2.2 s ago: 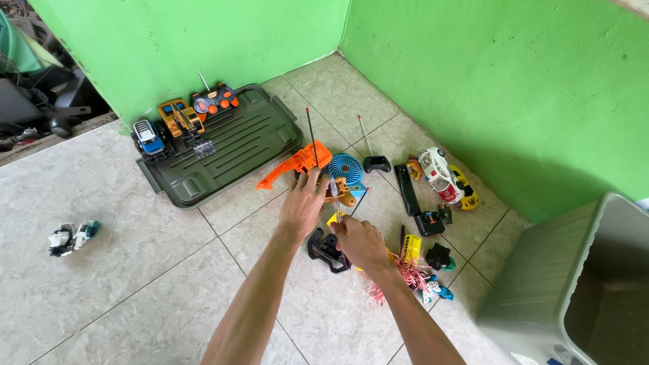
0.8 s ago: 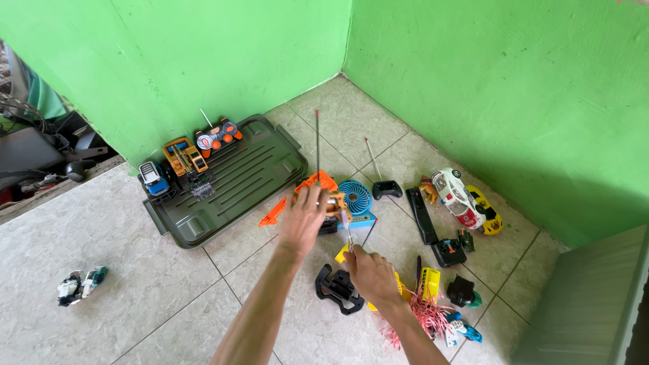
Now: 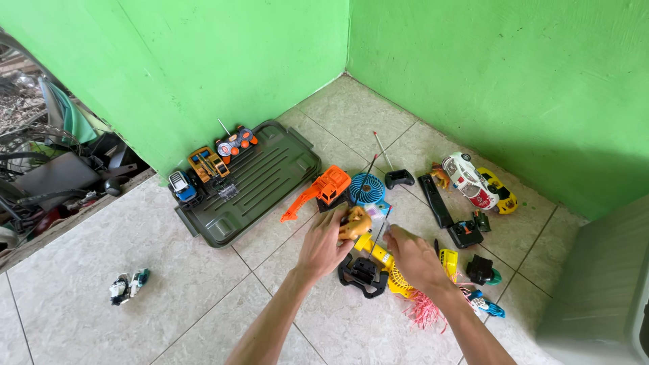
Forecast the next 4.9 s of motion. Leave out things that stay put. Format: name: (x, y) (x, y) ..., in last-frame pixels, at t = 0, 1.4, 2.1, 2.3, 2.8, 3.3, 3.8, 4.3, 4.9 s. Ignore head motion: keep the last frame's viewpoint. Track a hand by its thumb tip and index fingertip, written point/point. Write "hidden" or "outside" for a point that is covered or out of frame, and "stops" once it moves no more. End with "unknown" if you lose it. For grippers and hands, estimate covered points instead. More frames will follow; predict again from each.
tan-orange toy remote controller: (353, 223) (334, 235) (268, 241) (240, 249) (202, 257) (197, 246) (189, 246) (209, 249) (240, 254)
purple and clear toothbrush: (382, 224) (366, 237) (310, 230) (284, 235) (258, 241) (255, 248) (263, 249) (270, 237) (302, 254)
left hand: (349, 239)/(343, 206) (321, 214)/(337, 212) (249, 223)/(265, 212) (218, 232)/(239, 222) (173, 240)/(205, 229) (166, 230)/(203, 224) (159, 236)/(183, 223) (184, 235)/(208, 229) (246, 250)/(241, 247)
right hand: (389, 239)/(393, 240) (371, 254)/(376, 249) (301, 248)/(311, 244) (270, 255)/(281, 250) (237, 268)/(247, 263) (231, 272)/(241, 265) (246, 266)/(256, 261) (251, 254)/(263, 251) (288, 263)/(295, 258)

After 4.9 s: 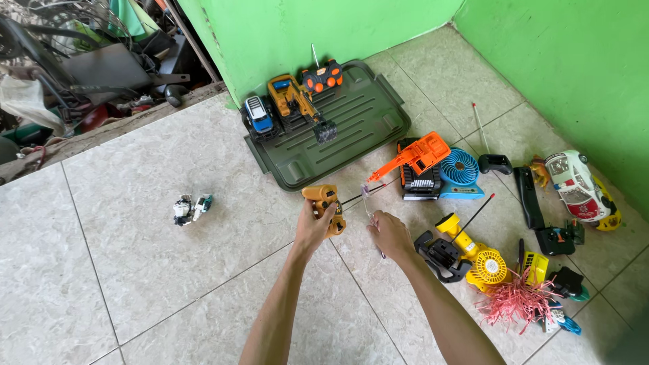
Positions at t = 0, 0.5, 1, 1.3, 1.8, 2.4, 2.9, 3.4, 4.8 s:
tan-orange toy remote controller: (324, 207) (338, 207) (390, 196) (446, 204) (496, 227) (493, 230) (499, 218) (511, 224) (485, 203)
purple and clear toothbrush: (371, 218) (407, 239) stops
pink tassel duster with purple handle: (517, 298) (517, 298) (517, 298) (517, 298) (517, 298) (523, 303) (583, 263) (571, 226) (543, 217)
left hand: (334, 205)/(324, 199) (348, 208)/(336, 196) (402, 200)/(388, 184) (457, 205)/(444, 187) (506, 228)/(492, 212) (503, 230)/(489, 218) (509, 216)/(495, 208) (525, 226)/(510, 214) (511, 228)/(486, 189)
right hand: (369, 228)/(375, 224) (388, 223)/(392, 211) (469, 227)/(469, 214) (519, 245)/(519, 234) (542, 276)/(558, 274) (523, 268)/(529, 271) (610, 252)/(602, 254) (574, 243)/(568, 236) (541, 218)/(526, 211)

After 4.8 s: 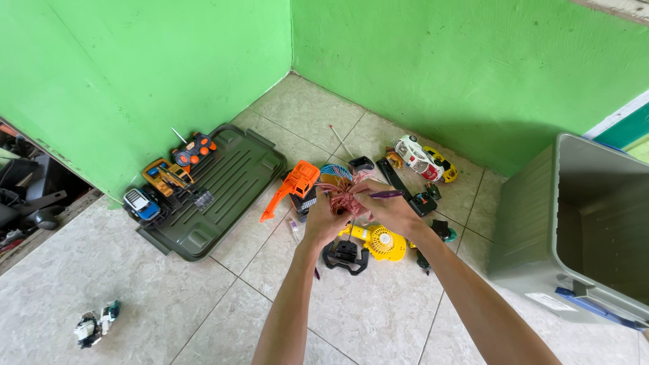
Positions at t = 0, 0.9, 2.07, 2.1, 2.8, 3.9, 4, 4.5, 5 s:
tan-orange toy remote controller: (333, 201) hidden hidden hidden (333, 218) (344, 217) (344, 216) hidden hidden
pink tassel duster with purple handle: (352, 197) (319, 201) (318, 209) (319, 208) (348, 203) (389, 163) (376, 169) (332, 205) (322, 206)
left hand: (356, 211)/(330, 190) (322, 226)/(308, 216) (321, 233)/(313, 220) (322, 233)/(314, 220) (327, 238)/(325, 204) (343, 237)/(332, 215) (345, 236)/(333, 215) (334, 228)/(329, 209) (321, 231)/(319, 220)
right hand: (357, 197)/(351, 195) (345, 202)/(334, 198) (329, 225)/(324, 216) (326, 227)/(323, 219) (359, 215)/(356, 210) (399, 173)/(395, 168) (384, 182)/(379, 175) (342, 228)/(339, 218) (332, 226)/(328, 215)

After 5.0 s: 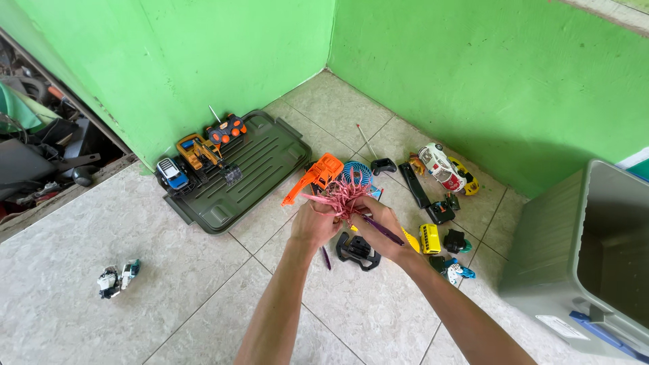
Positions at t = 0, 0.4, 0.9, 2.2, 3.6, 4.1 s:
tan-orange toy remote controller: hidden hidden (364, 218) hidden (377, 193) (366, 198)
pink tassel duster with purple handle: (345, 199) (346, 199) (382, 199) (393, 192) (393, 170) (383, 171)
left hand: (340, 223)/(339, 213) (336, 224)/(331, 215) (369, 226)/(364, 211) (397, 212)/(394, 192) (384, 198)/(379, 190) (373, 207)/(365, 195)
right hand: (354, 217)/(351, 207) (357, 212)/(353, 203) (394, 209)/(390, 201) (406, 210)/(402, 201) (405, 183)/(406, 170) (392, 183)/(392, 173)

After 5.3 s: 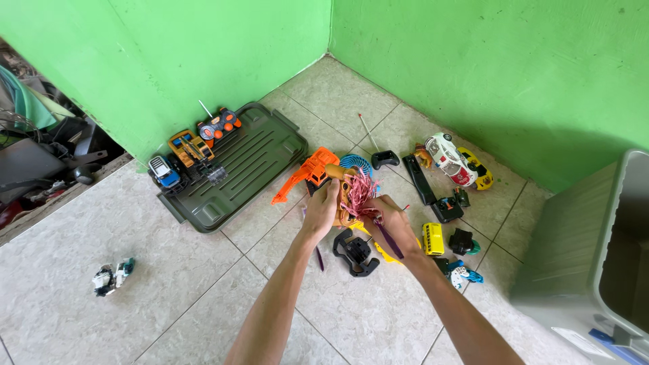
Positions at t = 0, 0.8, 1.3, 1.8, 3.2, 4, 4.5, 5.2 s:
tan-orange toy remote controller: (341, 195) (293, 208) (269, 210) (249, 213) (262, 218) (270, 210) (272, 209) (288, 208)
pink tassel duster with purple handle: (361, 197) (299, 189) (271, 203) (255, 209) (244, 215) (272, 212) (311, 210) (332, 216)
left hand: (333, 182)/(347, 191) (281, 186)/(299, 190) (258, 193)/(279, 199) (242, 204)/(257, 207) (255, 198)/(268, 202) (264, 201)/(279, 196) (261, 193)/(280, 202) (290, 200)/(293, 202)
right hand: (363, 219)/(362, 209) (305, 207)/(305, 198) (279, 217)/(277, 207) (264, 224)/(261, 216) (253, 231)/(249, 220) (281, 231)/(281, 220) (322, 218)/(324, 209) (343, 220)/(344, 208)

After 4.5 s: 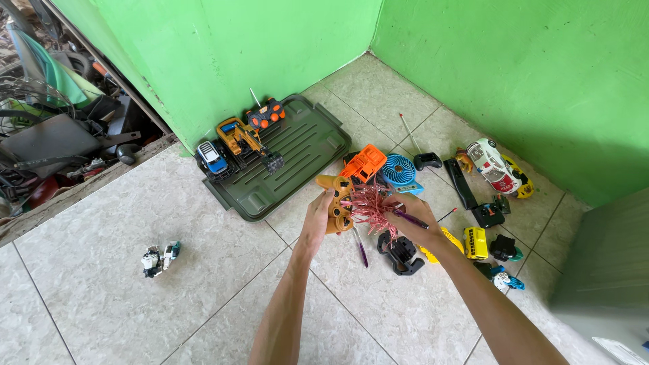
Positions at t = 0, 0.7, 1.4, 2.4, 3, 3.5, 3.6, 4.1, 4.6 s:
tan-orange toy remote controller: (338, 204) (346, 204) (361, 190) (324, 149) (328, 147) (329, 142) (333, 144) (334, 131) (342, 126)
pink tassel duster with purple handle: (373, 207) (387, 214) (377, 179) (340, 130) (334, 120) (338, 129) (348, 125) (363, 134) (376, 127)
left hand: (331, 188)/(343, 197) (350, 196)/(348, 198) (351, 169)/(363, 181) (312, 123)/(328, 130) (314, 126)/(333, 142) (318, 115)/(340, 139) (322, 116)/(341, 140) (320, 109)/(346, 120) (347, 122)/(349, 126)
right hand: (386, 216)/(386, 207) (399, 219)/(398, 206) (379, 195)/(382, 186) (343, 142)/(342, 135) (341, 136)/(339, 129) (344, 145)/(342, 138) (356, 136)/(354, 132) (367, 140)/(368, 131) (381, 142)/(383, 137)

